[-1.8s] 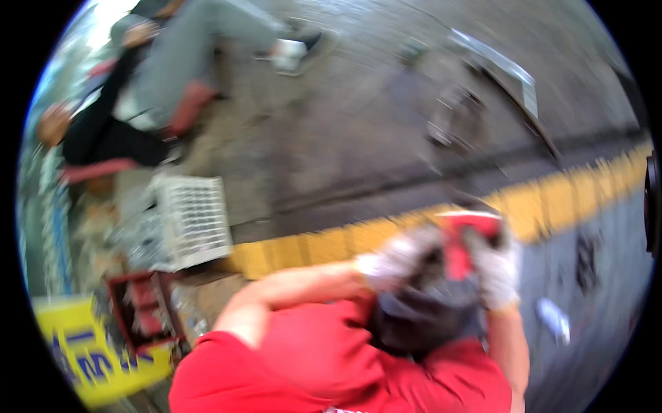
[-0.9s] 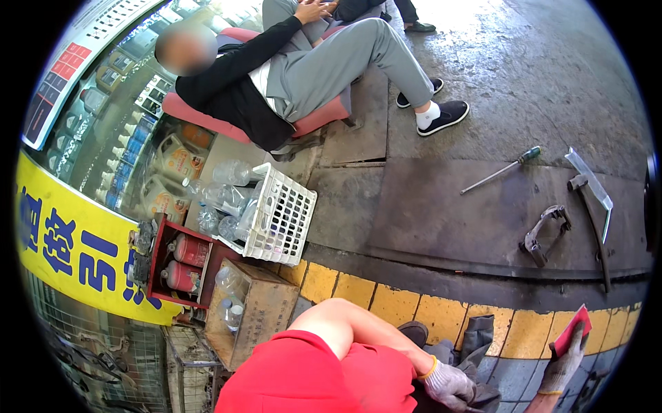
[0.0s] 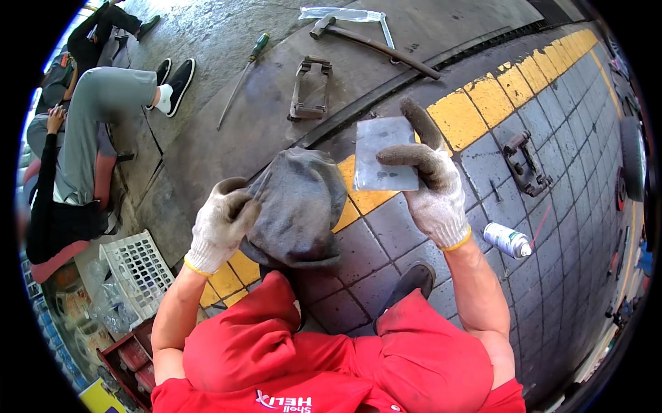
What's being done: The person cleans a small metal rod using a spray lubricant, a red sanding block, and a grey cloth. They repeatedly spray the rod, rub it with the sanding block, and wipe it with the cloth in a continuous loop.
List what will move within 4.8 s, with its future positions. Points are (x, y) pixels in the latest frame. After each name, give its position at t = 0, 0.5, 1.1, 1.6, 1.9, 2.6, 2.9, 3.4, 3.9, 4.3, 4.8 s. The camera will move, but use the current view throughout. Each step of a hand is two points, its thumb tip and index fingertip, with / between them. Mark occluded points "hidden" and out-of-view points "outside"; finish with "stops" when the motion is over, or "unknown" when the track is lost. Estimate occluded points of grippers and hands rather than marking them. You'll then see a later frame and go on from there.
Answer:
red and grey sanding pad: (386, 154) (328, 181) (315, 169) (285, 168) (291, 171) (280, 221) (288, 229) (291, 236) (295, 234) (291, 229) (290, 223)
grey cloth: (295, 209) (272, 200) stops
small metal rod: hidden (329, 183) (350, 214) (311, 181) (303, 181) (302, 221) (305, 236) (311, 246) (307, 242) (322, 226) (314, 231)
left hand: (254, 210)/(253, 207) (308, 202)/(336, 208) (302, 217)/(310, 206) (277, 195)/(264, 133) (277, 199)/(283, 146) (282, 228)/(295, 209) (291, 241)/(301, 219) (293, 253)/(297, 230) (290, 255)/(302, 223) (293, 250)/(301, 216) (289, 239)/(301, 210)
right hand: (394, 173)/(381, 156) (342, 236)/(330, 183) (361, 193)/(356, 186) (320, 200)/(325, 184) (317, 198)/(315, 183) (305, 227)/(315, 215) (305, 241)/(317, 229) (311, 253)/(323, 248) (320, 236)/(325, 244) (331, 220)/(335, 228) (326, 220)/(334, 227)

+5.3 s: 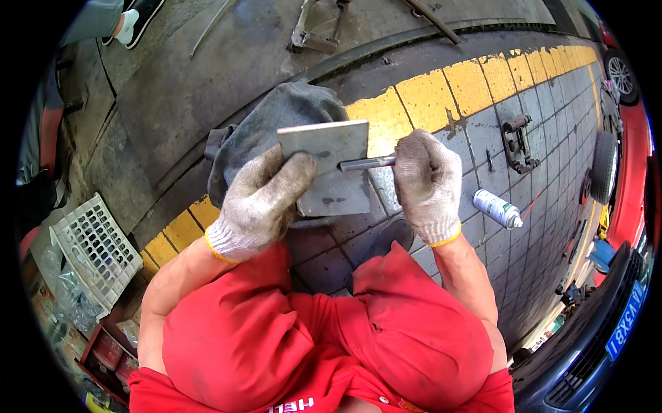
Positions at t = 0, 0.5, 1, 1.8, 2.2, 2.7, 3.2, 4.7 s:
red and grey sanding pad: (327, 168) (326, 169) (324, 169) (326, 174) (332, 187) (331, 216) (339, 240) (356, 211)
small metal rod: (370, 163) (373, 161) (351, 171) (351, 166) (340, 190) (337, 209) (354, 229) hidden
left hand: (310, 161)/(323, 156) (298, 157)/(313, 152) (321, 170)/(330, 154) (302, 160)/(313, 148) (316, 175)/(328, 176) (333, 192)/(338, 205) (345, 206)/(346, 218) (353, 223)/(350, 208)
right hand: (383, 156)/(391, 168) (390, 146)/(404, 163) (348, 187)/(362, 164) (370, 166)/(379, 160) (367, 179)/(378, 172) (359, 196)/(367, 181) (380, 202)/(375, 198) (376, 207)/(384, 198)

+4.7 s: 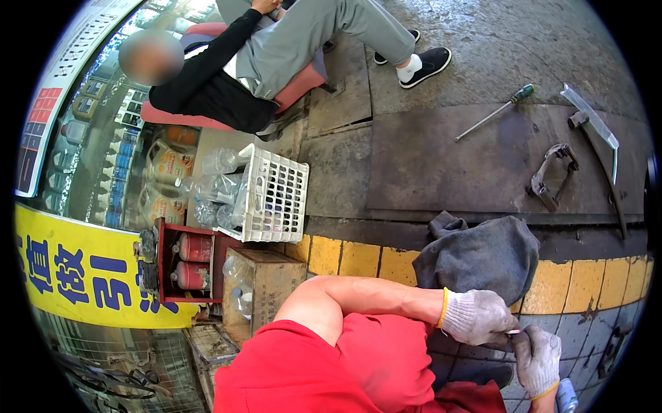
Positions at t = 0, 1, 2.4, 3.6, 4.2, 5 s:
red and grey sanding pad: (507, 337) (494, 342) (501, 353) (485, 349) (500, 331) (449, 300)
left hand: (500, 343)/(503, 333) (513, 335)/(495, 346) (516, 344)/(498, 354) (493, 348)/(492, 345) (496, 326)/(510, 312) (463, 300)/(474, 298)
right hand: (516, 343)/(524, 340) (509, 343)/(522, 341) (515, 347)/(524, 342) (504, 357)/(513, 336) (522, 328)/(517, 324) (490, 362)/(505, 342)

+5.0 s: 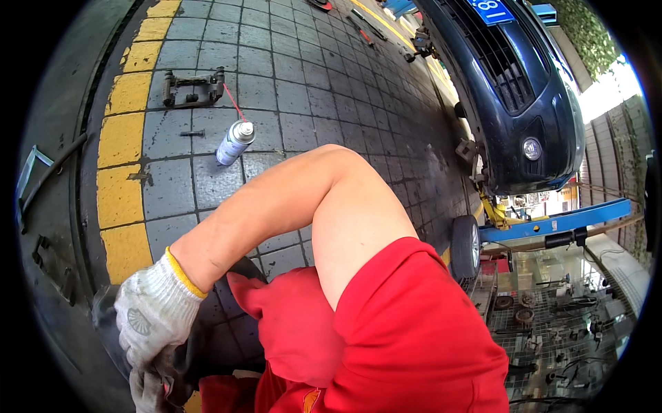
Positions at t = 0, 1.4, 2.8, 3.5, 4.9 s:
red and grey sanding pad: (167, 388) (133, 312) (153, 353) (137, 322) (148, 347)
small metal rod: hidden hidden (149, 330) (136, 311) (145, 329)
left hand: (160, 374)/(154, 363) (135, 314)/(124, 308) (133, 331)/(168, 345) (143, 329)/(126, 324) (151, 357)/(147, 353)
right hand: (170, 372)/(151, 359) (127, 296)/(148, 310) (153, 315)/(127, 317) (132, 309)/(153, 313) (152, 317)/(144, 311)

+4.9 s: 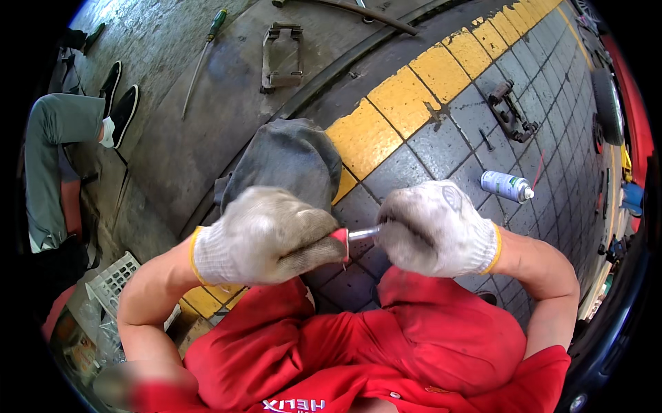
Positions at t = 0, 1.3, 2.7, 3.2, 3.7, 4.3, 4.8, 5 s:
red and grey sanding pad: (339, 243) (333, 227) (313, 260) (334, 206) (349, 218) (342, 251) (350, 253) (353, 213)
small metal rod: (363, 233) (362, 217) hidden hidden hidden (373, 241) (364, 226) (361, 220)
left hand: (332, 252)/(327, 242) (329, 239)/(343, 219) (338, 239)/(347, 241) (340, 217)/(328, 205) (352, 230)/(341, 213) (357, 247)/(361, 243) (348, 246)/(359, 235) (347, 234)/(339, 217)
right hand: (389, 240)/(388, 226) (381, 235)/(372, 206) (348, 244)/(344, 227) (355, 223)/(345, 206) (367, 226)/(369, 213) (382, 242)/(362, 221) (371, 245)/(360, 221) (362, 222)/(362, 213)

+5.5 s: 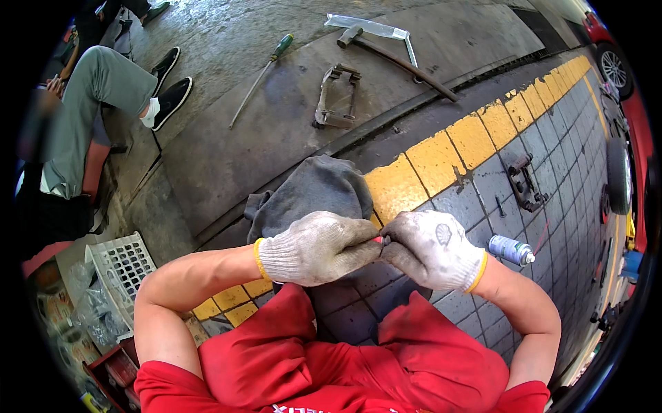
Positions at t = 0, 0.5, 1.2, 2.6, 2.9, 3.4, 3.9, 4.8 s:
red and grey sanding pad: (378, 241) (374, 243) (370, 244) hidden (305, 233) (335, 249) (356, 300) (342, 314)
small metal rod: (386, 241) (382, 242) (379, 242) hidden hidden hidden hidden (370, 307)
left hand: (373, 254)/(366, 247) (371, 258)/(363, 249) (368, 261)/(359, 251) (343, 243)/(346, 229) (330, 232)/(318, 230) (334, 245)/(342, 229) (358, 306)/(345, 308) (346, 308)/(340, 314)
right hand: (388, 254)/(388, 239) (380, 254)/(388, 235) (381, 256)/(383, 241) (346, 248)/(356, 240) (352, 259)/(355, 242) (346, 248)/(343, 240) (372, 323)/(393, 301) (372, 310)/(386, 297)

